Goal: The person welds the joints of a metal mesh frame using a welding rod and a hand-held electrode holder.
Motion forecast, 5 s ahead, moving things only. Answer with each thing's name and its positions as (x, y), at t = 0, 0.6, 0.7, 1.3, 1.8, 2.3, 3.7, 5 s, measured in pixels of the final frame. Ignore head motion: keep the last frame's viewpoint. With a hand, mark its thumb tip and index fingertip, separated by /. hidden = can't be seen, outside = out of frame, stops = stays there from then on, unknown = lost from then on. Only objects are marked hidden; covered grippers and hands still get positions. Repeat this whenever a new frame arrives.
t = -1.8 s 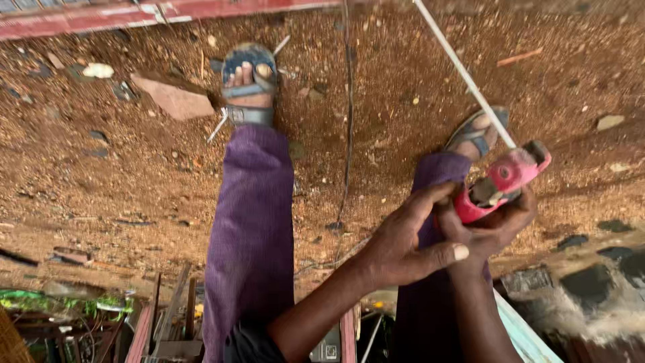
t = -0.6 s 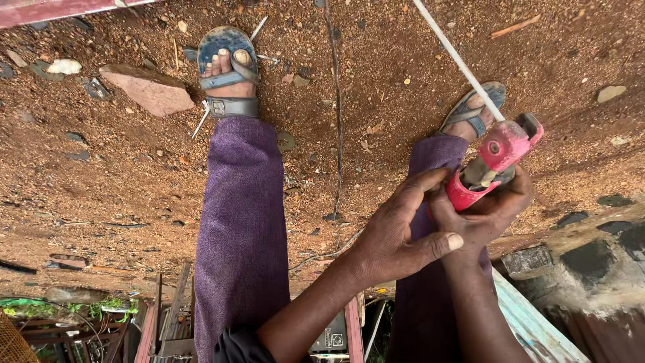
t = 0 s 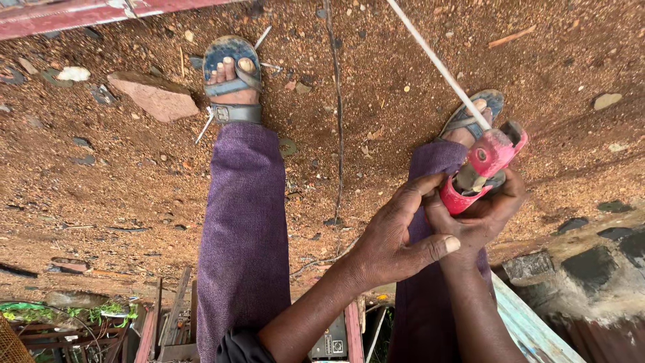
red electrode holder with clamped electrode: (482, 168) (468, 173) (467, 173) (472, 176) (471, 175) (479, 181) (515, 194) (505, 190)
left hand: (455, 246)/(435, 174) (456, 252)/(439, 183) (455, 251)/(438, 182) (455, 249)/(431, 184) (455, 252)/(434, 182) (457, 253)/(439, 183) (313, 123)/(311, 107) (250, 55)/(249, 64)
right hand: (434, 190)/(498, 172) (429, 196)/(489, 174) (431, 195)/(491, 174) (430, 195)/(493, 176) (429, 193)/(492, 176) (436, 196)/(499, 180) (460, 201)/(546, 184) (465, 195)/(533, 177)

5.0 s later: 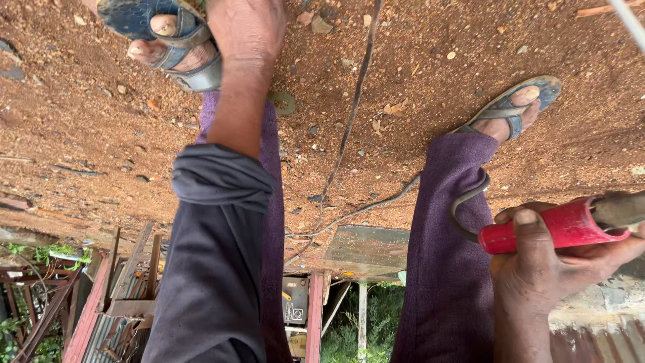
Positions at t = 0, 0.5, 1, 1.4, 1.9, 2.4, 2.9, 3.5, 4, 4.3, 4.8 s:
red electrode holder with clamped electrode: (584, 220) (586, 208) (602, 213) (623, 203) outside outside outside outside outside outside outside
left hand: outside/(265, 4) outside/(269, 6) outside (346, 20)/(349, 3) outside outside outside (367, 13)/outside outside outside outside
right hand: (528, 217)/(624, 209) (522, 209)/(626, 199) (534, 213)/(637, 202) (540, 206)/outside (542, 180)/outside (559, 173)/outside (572, 175)/outside (594, 178)/outside (603, 183)/outside (616, 194)/outside (552, 183)/outside

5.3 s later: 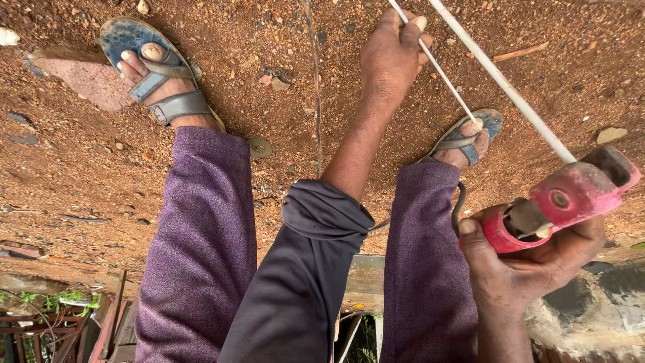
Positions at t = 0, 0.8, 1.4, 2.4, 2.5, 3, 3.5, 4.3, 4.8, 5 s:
red electrode holder with clamped electrode: (544, 207) (543, 200) (539, 192) (540, 193) (542, 192) (532, 195) (520, 194) (514, 194) (492, 210) (424, 221)
left hand: (415, 24)/(419, 22) (415, 20)/(418, 20) (416, 19)/(418, 20) (421, 28)/(422, 29) (422, 26)/(424, 27) (422, 25)/(424, 27) (428, 34)/(420, 28) (419, 43)/(423, 41) (424, 31)/(424, 31) (417, 33)/(418, 30)
right hand: (471, 223)/(568, 209) (466, 215)/(560, 198) (461, 212)/(556, 191) (466, 211)/(567, 191) (466, 211)/(565, 192) (463, 211)/(561, 188) (462, 215)/(551, 189) (458, 214)/(547, 188) (445, 218)/(508, 192) (424, 220)/(483, 206)

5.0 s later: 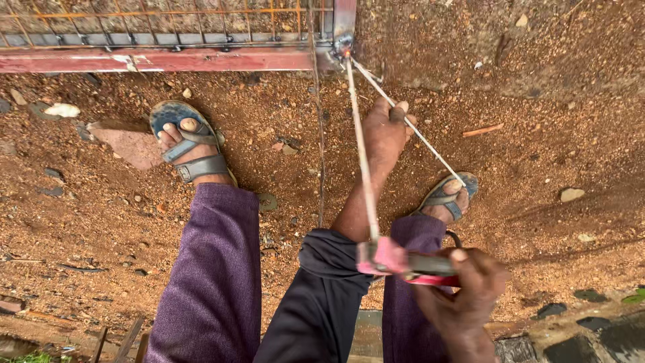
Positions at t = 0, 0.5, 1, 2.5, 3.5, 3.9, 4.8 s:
red electrode holder with clamped electrode: (413, 265) (613, 158) (523, 258) (514, 247) (497, 239) (498, 238) (507, 240)
loose white welding rod: (408, 122) (404, 140) (400, 130) (403, 127) (406, 139) (402, 133) (398, 127)
left hand: (400, 107)/(401, 105) (396, 120)/(394, 112) (397, 118)/(396, 117) (397, 109)/(401, 108) stops
right hand: (413, 265)/(461, 252) (565, 188)/(595, 164) (481, 279)/(518, 255) (448, 256)/(521, 243) (451, 256)/(516, 228) (452, 253)/(517, 223) (454, 256)/(526, 233)

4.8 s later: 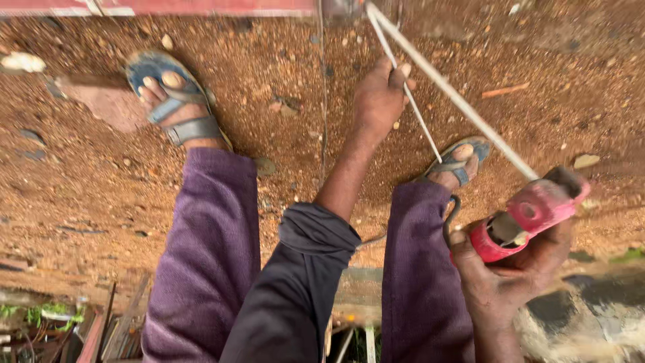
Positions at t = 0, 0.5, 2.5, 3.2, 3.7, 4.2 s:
red electrode holder with clamped electrode: (524, 218) (514, 218) (292, 273) (380, 227) (496, 204) (487, 203)
loose white welding rod: (405, 87) (404, 97) (501, 81) stops
left hand: (404, 69)/(406, 67) (402, 80)/(403, 83) (318, 197)/(311, 177) (353, 260)/(355, 228) (443, 274)/(440, 215) (437, 267)/(434, 214)
right hand: (462, 234)/(547, 210) (459, 235)/(537, 207) (298, 295)/(308, 265) (350, 257)/(389, 225) (435, 225)/(513, 209) (428, 223)/(501, 202)

